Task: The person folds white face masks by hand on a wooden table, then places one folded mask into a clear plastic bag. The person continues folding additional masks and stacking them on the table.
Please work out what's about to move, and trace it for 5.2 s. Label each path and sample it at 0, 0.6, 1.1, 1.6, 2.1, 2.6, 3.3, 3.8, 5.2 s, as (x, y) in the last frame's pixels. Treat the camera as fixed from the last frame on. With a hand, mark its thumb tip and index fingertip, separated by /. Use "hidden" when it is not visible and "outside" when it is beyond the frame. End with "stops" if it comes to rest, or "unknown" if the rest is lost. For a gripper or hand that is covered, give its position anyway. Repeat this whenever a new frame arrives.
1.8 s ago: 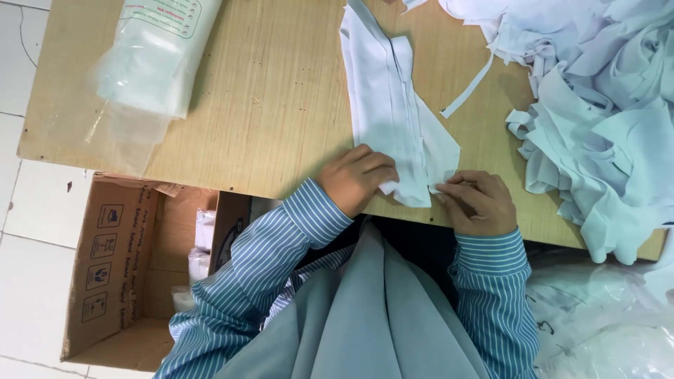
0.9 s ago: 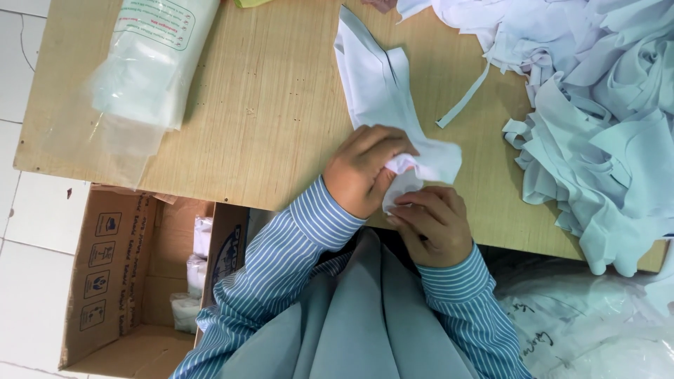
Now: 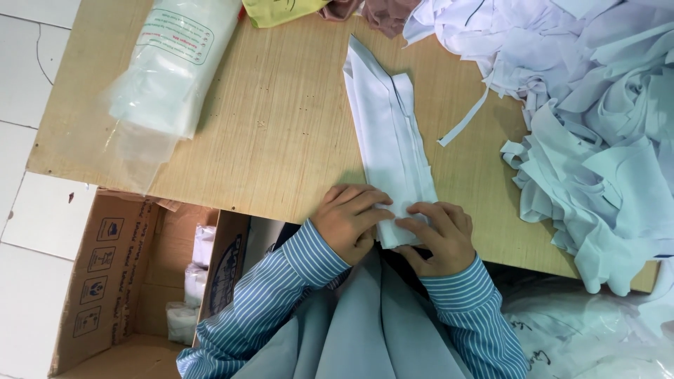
white fabric mask: (392, 147) (390, 139) (393, 145) (393, 148) (392, 153) (394, 148) (393, 149) (392, 163) (394, 152)
left hand: (369, 220)/(392, 212) (392, 211)/(393, 209) (401, 244)/(393, 215) (385, 219)/(387, 218) (379, 213)/(375, 207) (377, 187)/(369, 168) (389, 223)/(381, 197) (386, 231)/(381, 217) (387, 202)/(381, 185)
right hand: (397, 239)/(399, 222) (402, 231)/(407, 214) (401, 218)/(404, 218) (398, 223)/(402, 221) (395, 220)/(398, 216) (406, 187)/(415, 180) (391, 218)/(391, 197) (401, 234)/(399, 220) (413, 183)/(424, 173)

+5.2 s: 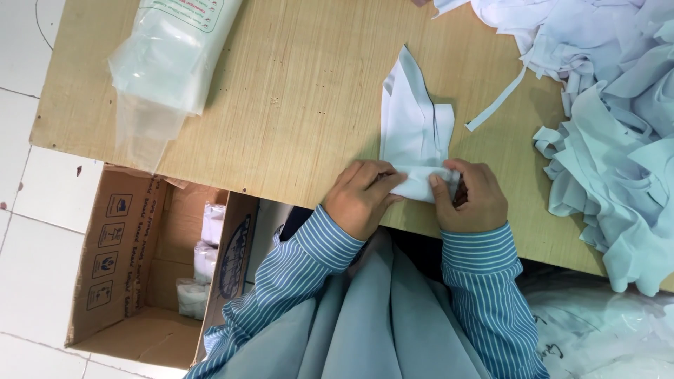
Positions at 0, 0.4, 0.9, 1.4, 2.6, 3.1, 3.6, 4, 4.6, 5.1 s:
white fabric mask: (417, 139) (411, 162) (412, 156) (414, 154) (408, 172) (411, 157) (415, 156) (411, 181) (408, 165) (400, 183)
left hand: (406, 192)/(401, 174) (402, 213)/(398, 194) (397, 179)/(390, 160) (405, 194)/(405, 167) (401, 196)/(393, 171) (403, 155)/(384, 142) (408, 175)/(404, 148) (403, 198)/(404, 172) (400, 198)/(386, 191) (408, 194)/(389, 155)
right hand: (435, 173)/(448, 163) (415, 218)/(424, 198) (425, 189)/(434, 175) (427, 171)/(439, 159) (415, 202)/(424, 182) (425, 163)/(435, 148) (427, 162)/(435, 140) (410, 205)/(423, 176) (404, 185)/(422, 164) (391, 198)/(407, 179)

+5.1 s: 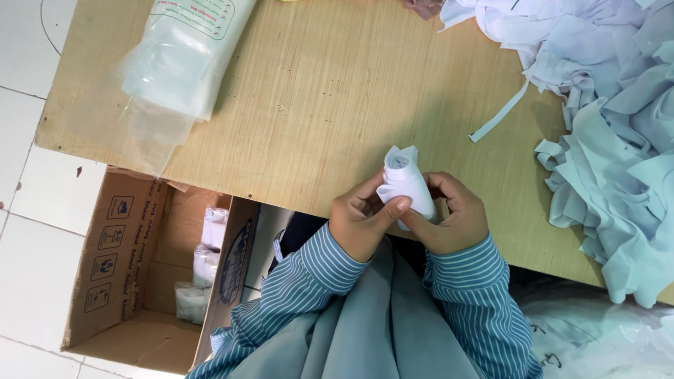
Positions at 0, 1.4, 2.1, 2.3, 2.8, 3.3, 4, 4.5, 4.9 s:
white fabric mask: (406, 189) (422, 192) (293, 186) (274, 182) (200, 188) (241, 174) (233, 174) (227, 174) (227, 164)
left hand: (416, 201)/(396, 162) (416, 180)/(414, 163) (191, 169)/(174, 160) (183, 149)/(171, 141) (183, 153)/(191, 157) (178, 121)/(176, 103) (189, 107)/(187, 107) (168, 139)/(151, 127) (189, 137)/(191, 126)
right hand: (398, 204)/(413, 186) (427, 205)/(443, 161) (295, 178)/(307, 161) (275, 175)/(288, 157) (197, 187)/(198, 166) (237, 171)/(245, 152) (228, 163)/(232, 146) (226, 164)/(228, 148) (223, 156)/(223, 134)

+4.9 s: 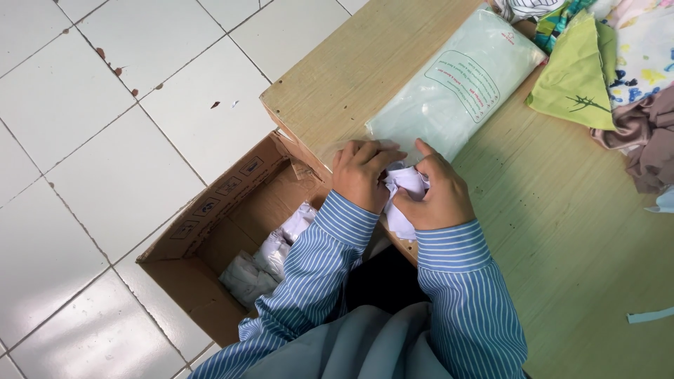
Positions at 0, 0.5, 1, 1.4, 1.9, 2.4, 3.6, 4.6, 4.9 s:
white fabric mask: (404, 200) (410, 205) (421, 249) (457, 290) (533, 358) outside outside outside outside
clear plastic bag: hidden hidden (423, 180) (443, 227) (525, 261) (608, 301) (608, 257) (646, 287) (651, 292)
left hand: (392, 161)/(404, 156) (385, 168)/(378, 110) (414, 143)/(418, 117) (394, 140)/(405, 127) (500, 194)/(503, 196) (556, 224)/(587, 181) (611, 335)/(599, 334) (658, 366)/(657, 361) (669, 366)/(666, 364)
right hand: (404, 191)/(420, 174) (407, 200)/(419, 180) (423, 249)/(428, 231) (454, 299)/(459, 281) (521, 366)/(532, 345) outside outside outside outside

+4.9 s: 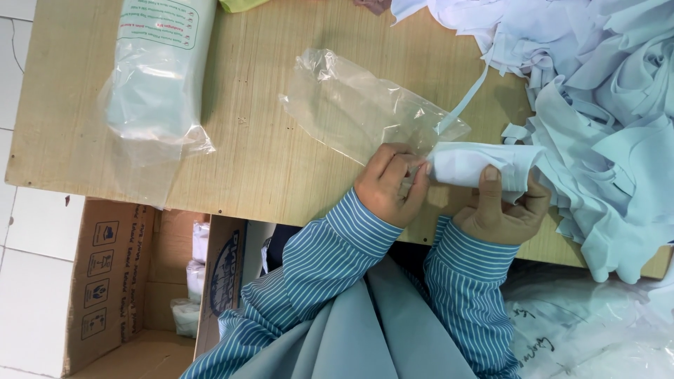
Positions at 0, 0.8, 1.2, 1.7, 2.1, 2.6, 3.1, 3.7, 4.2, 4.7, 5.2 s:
white fabric mask: (484, 166) (456, 173) (456, 172) (455, 173) (444, 168) (430, 152) (440, 149) (419, 167) (430, 171) (438, 178) (447, 171)
clear plastic bag: (371, 113) (368, 101) (383, 84) (389, 84) (396, 72) (451, 87) (451, 101) (407, 139) (429, 149) (436, 159) (444, 182)
left hand: (424, 161)/(420, 161) (415, 156)/(409, 156) (427, 162)/(424, 162) (433, 168)/(430, 167) (428, 150)/(434, 141) (454, 172)/(465, 178) (463, 201)/(466, 208) (419, 164)/(400, 145) (450, 194)/(428, 159) (448, 202)/(425, 161) (440, 211)/(434, 183)
right hand: (486, 168)/(509, 175) (450, 179)/(475, 170) (450, 170)/(468, 178) (442, 173)/(459, 186) (431, 172)/(438, 161) (451, 173)/(474, 157) (454, 167)/(491, 154) (444, 175)/(456, 162) (467, 179)/(474, 195) (489, 204)/(495, 162) (457, 190)/(469, 176)

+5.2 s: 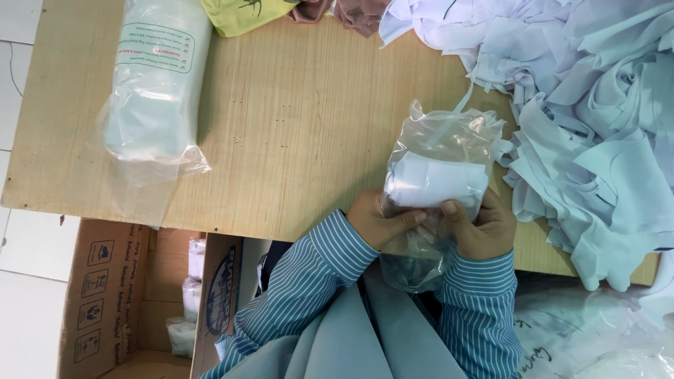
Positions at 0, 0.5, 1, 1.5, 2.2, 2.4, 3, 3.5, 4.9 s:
white fabric mask: (436, 183) (442, 184) (443, 187) (437, 197) (427, 182) (404, 172) (270, 122) (244, 115) (244, 115)
clear plastic bag: (434, 194) (429, 212) (426, 229) (421, 234) (417, 226) (397, 215) (273, 180) (248, 165) (248, 165)
left hand: (431, 223)/(424, 195) (421, 202)/(415, 189) (433, 206)/(423, 200) (430, 212)/(421, 196) (429, 195)/(414, 176) (403, 184)/(386, 175) (245, 191)/(217, 163) (251, 228)/(228, 206) (608, 222)/(613, 211)
right hand: (447, 202)/(458, 188) (452, 202)/(462, 186) (453, 202)/(471, 184) (488, 193)/(481, 179) (486, 194)/(484, 178) (426, 210)/(435, 182) (293, 141)/(324, 123) (258, 188)/(255, 162) (601, 244)/(600, 237)

